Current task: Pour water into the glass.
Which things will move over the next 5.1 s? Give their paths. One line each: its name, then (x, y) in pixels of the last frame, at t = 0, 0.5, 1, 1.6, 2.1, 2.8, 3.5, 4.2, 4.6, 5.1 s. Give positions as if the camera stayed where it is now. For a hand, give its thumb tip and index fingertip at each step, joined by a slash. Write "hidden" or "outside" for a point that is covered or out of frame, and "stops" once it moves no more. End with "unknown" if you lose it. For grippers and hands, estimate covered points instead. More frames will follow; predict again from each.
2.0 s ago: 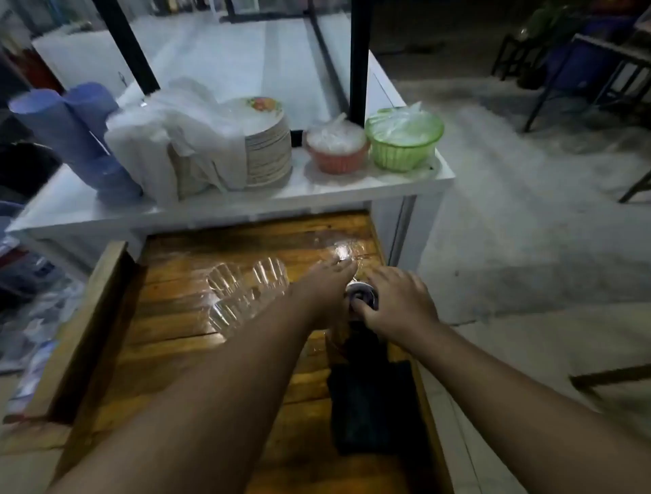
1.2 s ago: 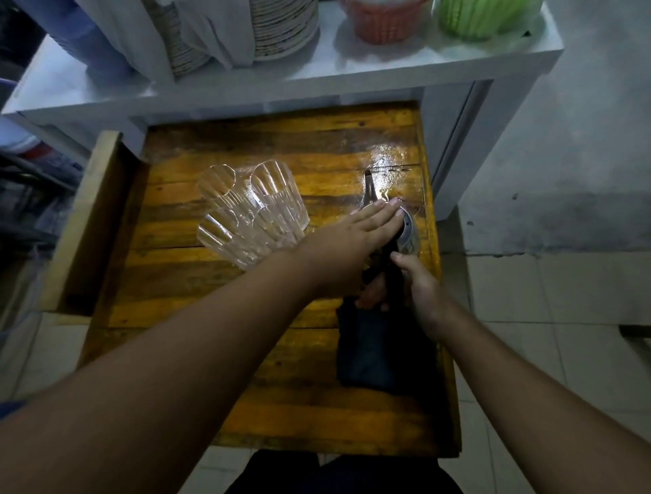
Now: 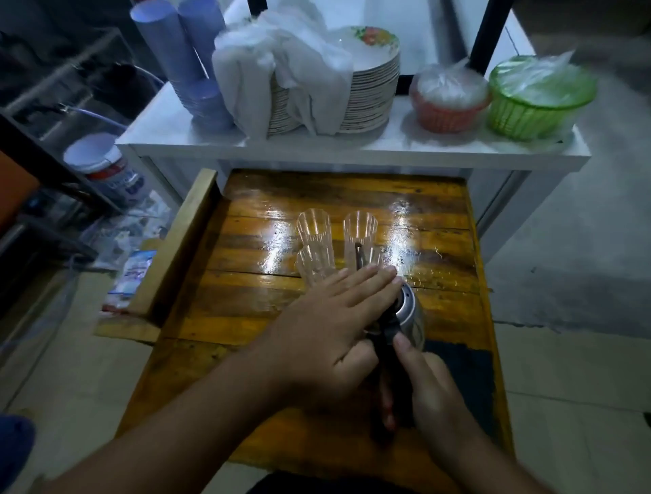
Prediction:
stainless steel kettle with black handle: (392, 336) (305, 332) (282, 331) (265, 334) (266, 329) (271, 323) (280, 345) (292, 351) (284, 318) (272, 286)
left hand: (374, 335)/(403, 271) (295, 334)/(328, 276) (288, 317)/(320, 269) (286, 299)/(319, 265) (284, 294)/(317, 262) (287, 287)/(320, 257) (295, 294)/(319, 262) (302, 329)/(323, 284) (289, 288)/(320, 250) (282, 198)/(320, 212)
right hand: (389, 337)/(381, 407) (314, 326)/(299, 396) (296, 313)/(284, 386) (287, 301)/(278, 377) (290, 299)/(276, 373) (291, 291)/(277, 365) (293, 296)/(281, 363) (296, 337)/(295, 404) (300, 296)/(293, 371) (293, 236)/(284, 298)

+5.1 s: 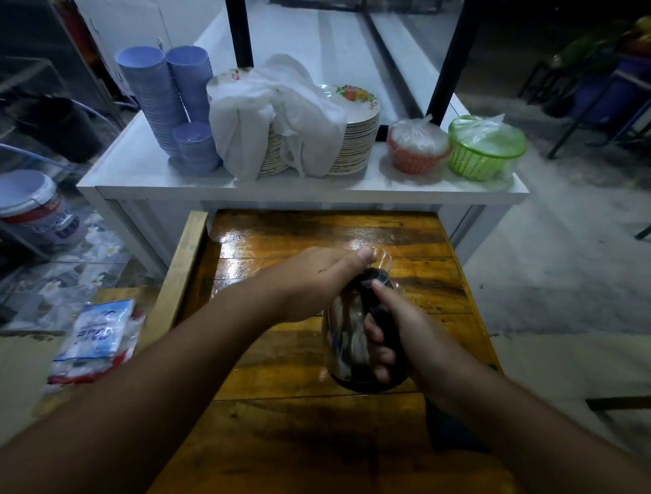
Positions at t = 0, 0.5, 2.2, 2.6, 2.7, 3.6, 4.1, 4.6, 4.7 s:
stainless steel kettle with black handle: (363, 331) (361, 328) (360, 312) (360, 316) (360, 318) (383, 335) (438, 367) (448, 371) (447, 369)
left hand: (367, 247)/(377, 256) (369, 215)/(369, 253) unknown
right hand: (371, 281)/(375, 341) (365, 265)/(372, 318) (369, 247)/(356, 292) (372, 251)/(356, 298) (372, 251)/(357, 299) (418, 295)/(401, 360) (455, 315)/(445, 380) (453, 303)/(449, 366) (453, 301)/(449, 360)

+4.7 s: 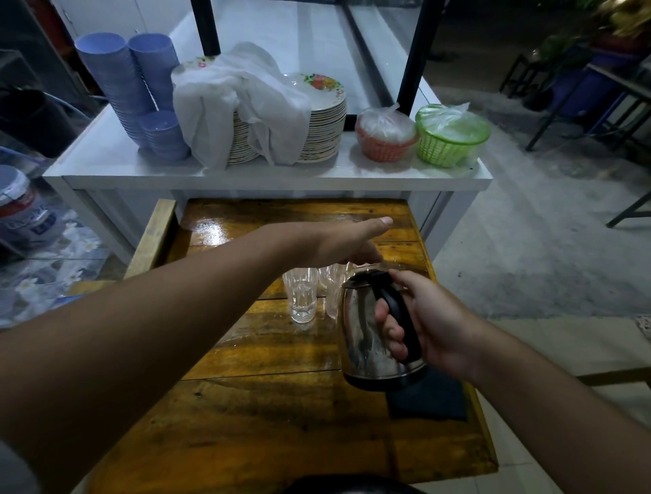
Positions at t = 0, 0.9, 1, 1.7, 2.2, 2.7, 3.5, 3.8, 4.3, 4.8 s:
stainless steel kettle with black handle: (378, 330) (370, 327) (369, 326) (367, 325) (369, 324) (374, 327) (387, 333) (385, 307) (377, 273) (367, 265)
left hand: (386, 219)/(379, 261) (381, 221)/(376, 258) (380, 220)/(376, 256) (378, 221)/(375, 256) (381, 220)/(376, 255) (385, 223)/(379, 256) (396, 212)/(392, 262) (397, 182)/(395, 237) (385, 176)/(376, 217) (372, 178)/(368, 217)
right hand: (388, 269)/(377, 321) (379, 266)/(361, 303) (378, 268)/(359, 303) (376, 273)/(356, 306) (378, 272)/(360, 307) (383, 268)/(365, 314) (413, 291)/(396, 355) (417, 268)/(396, 328) (385, 213)/(379, 252) (370, 205)/(366, 237)

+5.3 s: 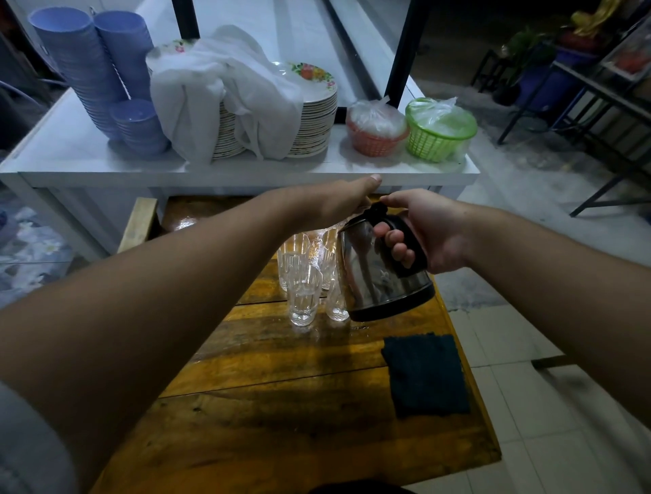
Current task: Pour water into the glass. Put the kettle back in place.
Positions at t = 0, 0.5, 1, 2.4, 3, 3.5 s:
stainless steel kettle with black handle: (381, 265) (377, 262) (377, 259) (383, 265) (415, 276) (441, 290)
left hand: (377, 178)/(375, 209) (374, 175)/(370, 210) (370, 175)/(368, 210) (382, 177)/(373, 211) (423, 181)/(407, 216) (475, 253)/(459, 254)
right hand: (378, 201)/(377, 234) (373, 199)/(372, 228) (369, 197)/(370, 226) (376, 202)/(378, 236) (434, 225)/(435, 278) (465, 267)/(433, 292)

